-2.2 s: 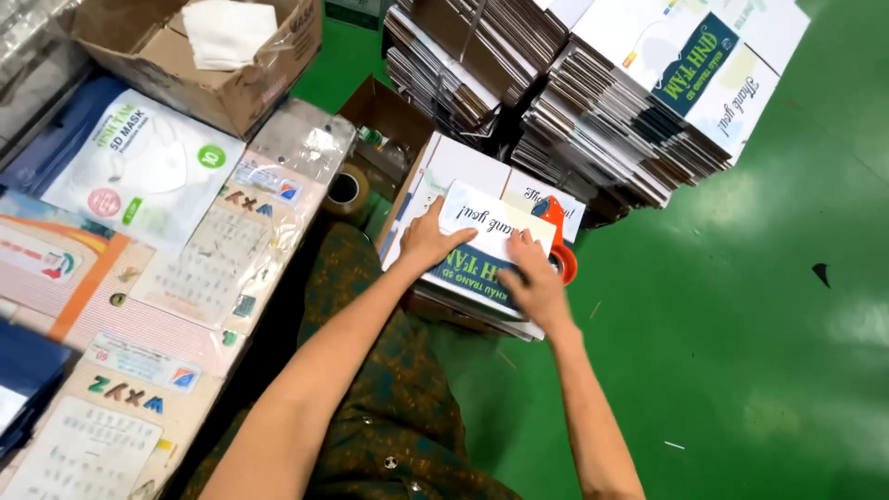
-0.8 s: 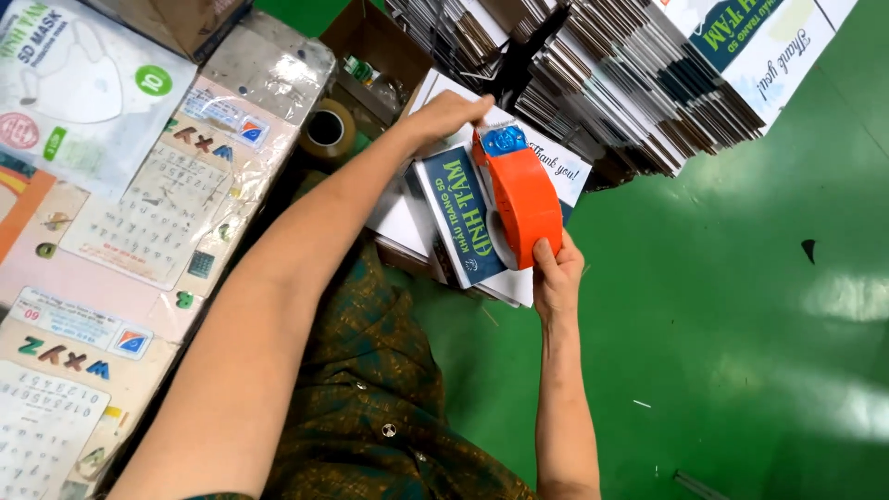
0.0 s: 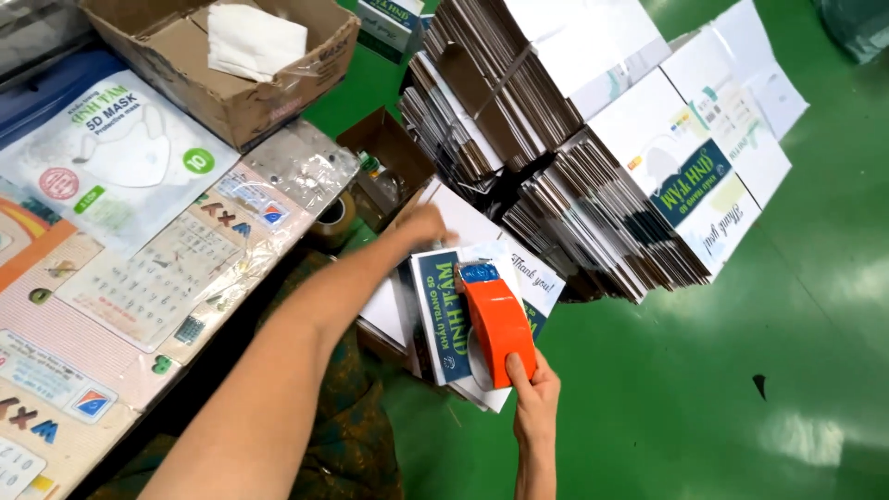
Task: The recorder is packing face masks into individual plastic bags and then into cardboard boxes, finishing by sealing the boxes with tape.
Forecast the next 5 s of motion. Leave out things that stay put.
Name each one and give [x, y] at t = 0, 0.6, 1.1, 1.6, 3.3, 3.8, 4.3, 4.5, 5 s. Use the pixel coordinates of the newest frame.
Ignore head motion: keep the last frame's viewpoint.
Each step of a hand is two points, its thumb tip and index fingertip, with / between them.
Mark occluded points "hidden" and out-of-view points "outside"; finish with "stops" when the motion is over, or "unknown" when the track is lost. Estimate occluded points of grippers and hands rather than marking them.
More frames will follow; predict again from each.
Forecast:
printed mask box with thank-you lettering: [458, 312] [464, 315] [477, 292] [451, 267] hidden hidden hidden hidden hidden
orange tape dispenser: [496, 324] [503, 323] [505, 492] [505, 441] [155, 179] [168, 186] stops
bundle of flattened printed boxes: [683, 167] [683, 167] [683, 167] [683, 167] [683, 167] [683, 167] [716, 179] [724, 189] [719, 181]
left hand: [459, 241]/[431, 231] [453, 249]/[457, 234] [456, 262]/[455, 234] [451, 317]/[480, 290] [321, 404]/[332, 368] [302, 368]/[317, 332] [310, 365]/[328, 336] [312, 366]/[332, 335] [317, 371]/[336, 341]
right hand: [514, 358]/[512, 337] [520, 352]/[516, 335] outside [500, 470]/[515, 448] [222, 281]/[249, 204] [643, 247]/[600, 235] [664, 239]/[636, 231] [666, 235]/[626, 231] [680, 221]/[648, 212]

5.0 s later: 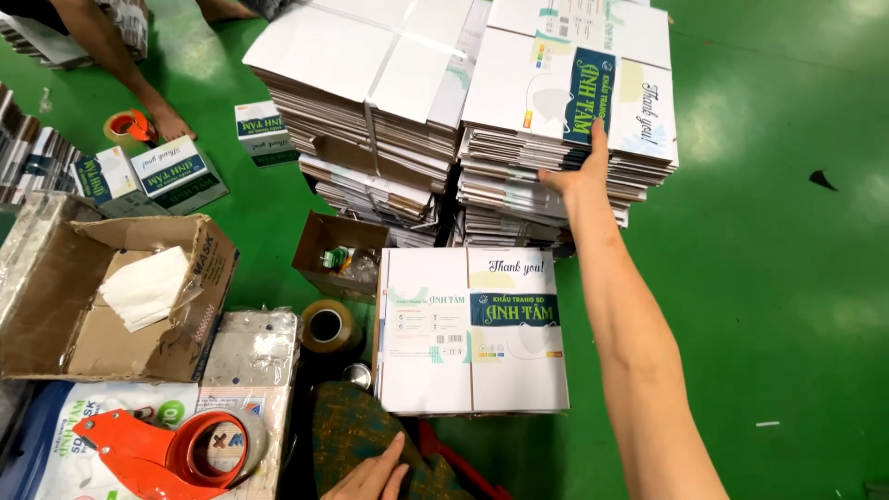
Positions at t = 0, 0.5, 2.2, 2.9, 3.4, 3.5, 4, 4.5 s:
orange tape dispenser: [172, 450] [172, 450] [172, 450] [172, 450] [172, 450] [153, 438] [549, 283] [506, 308]
bundle of flattened printed boxes: [572, 81] [588, 90] [532, 398] [433, 320] [418, 435] stops
white printed folding box: hidden hidden hidden hidden [462, 316] [462, 316] [456, 323] [371, 281]
left hand: [399, 466]/[396, 432] [387, 465]/[389, 434] [454, 380]/[452, 352] [393, 335]/[310, 308] [465, 371]/[467, 338] [452, 370]/[460, 339] [441, 375]/[448, 344] [324, 264]/[321, 271]
right hand: [598, 116]/[571, 127] [604, 114]/[590, 114] [698, 460]/[675, 433] [548, 281]/[565, 269] [249, 492]/[224, 428] outside/[182, 433] [583, 326]/[617, 297] [514, 328]/[523, 313]

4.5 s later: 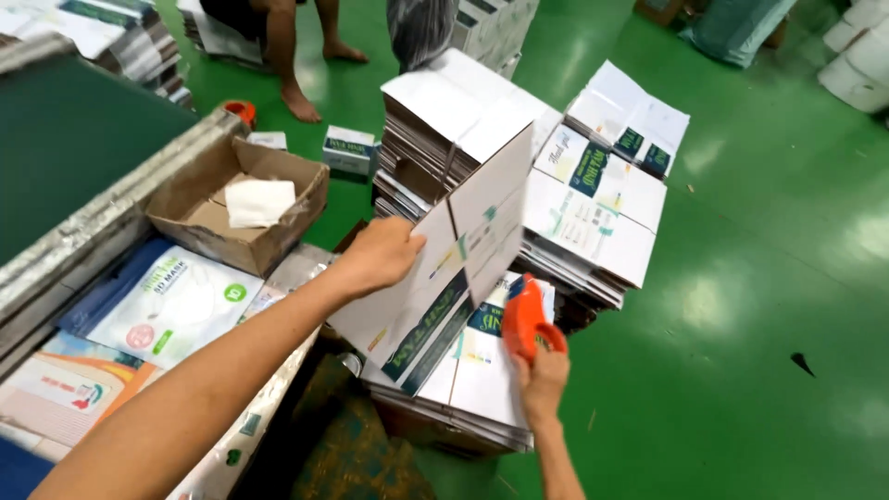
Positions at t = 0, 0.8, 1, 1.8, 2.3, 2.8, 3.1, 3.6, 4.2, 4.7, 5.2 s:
orange tape dispenser: [529, 324] [520, 333] [520, 333] [520, 333] [520, 333] [520, 333] [520, 333] [531, 334] [539, 335] [495, 238] [454, 255]
white printed folding box: [442, 264] [458, 271] [444, 288] [447, 283] [442, 288] [449, 279] [445, 287] [457, 304] [461, 304] [456, 314] [457, 320]
left hand: [424, 234]/[412, 242] [442, 268]/[455, 275] [428, 262]/[422, 250] [440, 287]/[422, 259] [429, 299]/[418, 194] [432, 276]/[363, 233] [433, 287]/[391, 260] [426, 263]/[407, 233] [418, 259]/[405, 232] [419, 264]/[409, 235] [369, 248]/[401, 265]
right hand: [515, 360]/[527, 349] [502, 193]/[519, 182] [512, 203]/[525, 188] [512, 259]/[521, 211] [443, 293]/[460, 238] [465, 249]/[465, 247] [503, 205]/[524, 168] [528, 292]/[497, 286] [513, 358]/[520, 360] [545, 273]/[529, 254] [487, 262]/[476, 262]

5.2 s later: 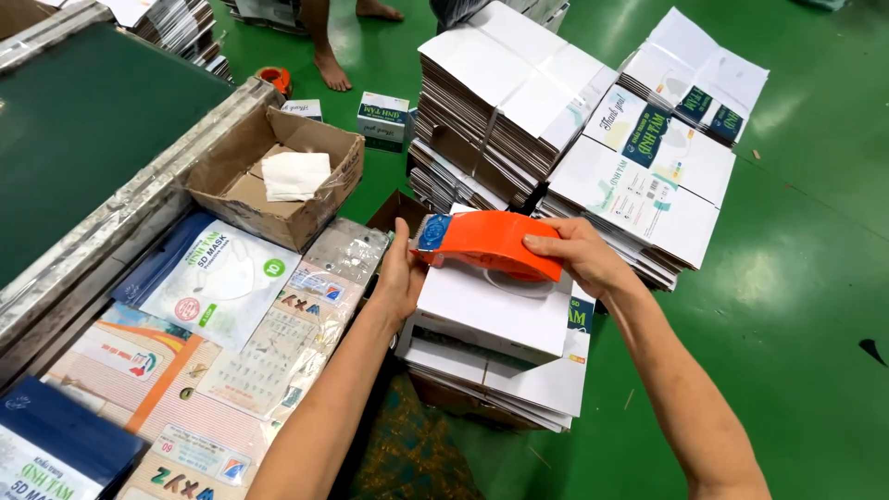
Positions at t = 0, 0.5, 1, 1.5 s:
orange tape dispenser: [493, 244] [498, 245] [533, 244] [626, 310]
white printed folding box: [493, 299] [499, 296] [497, 287] [503, 278]
left hand: [401, 221]/[435, 239] [445, 257]/[431, 242] [441, 266]/[411, 226] [435, 268]/[473, 224]
right hand: [529, 241]/[516, 239] [534, 239]/[520, 238] [577, 251]/[567, 245] [637, 315]/[633, 295]

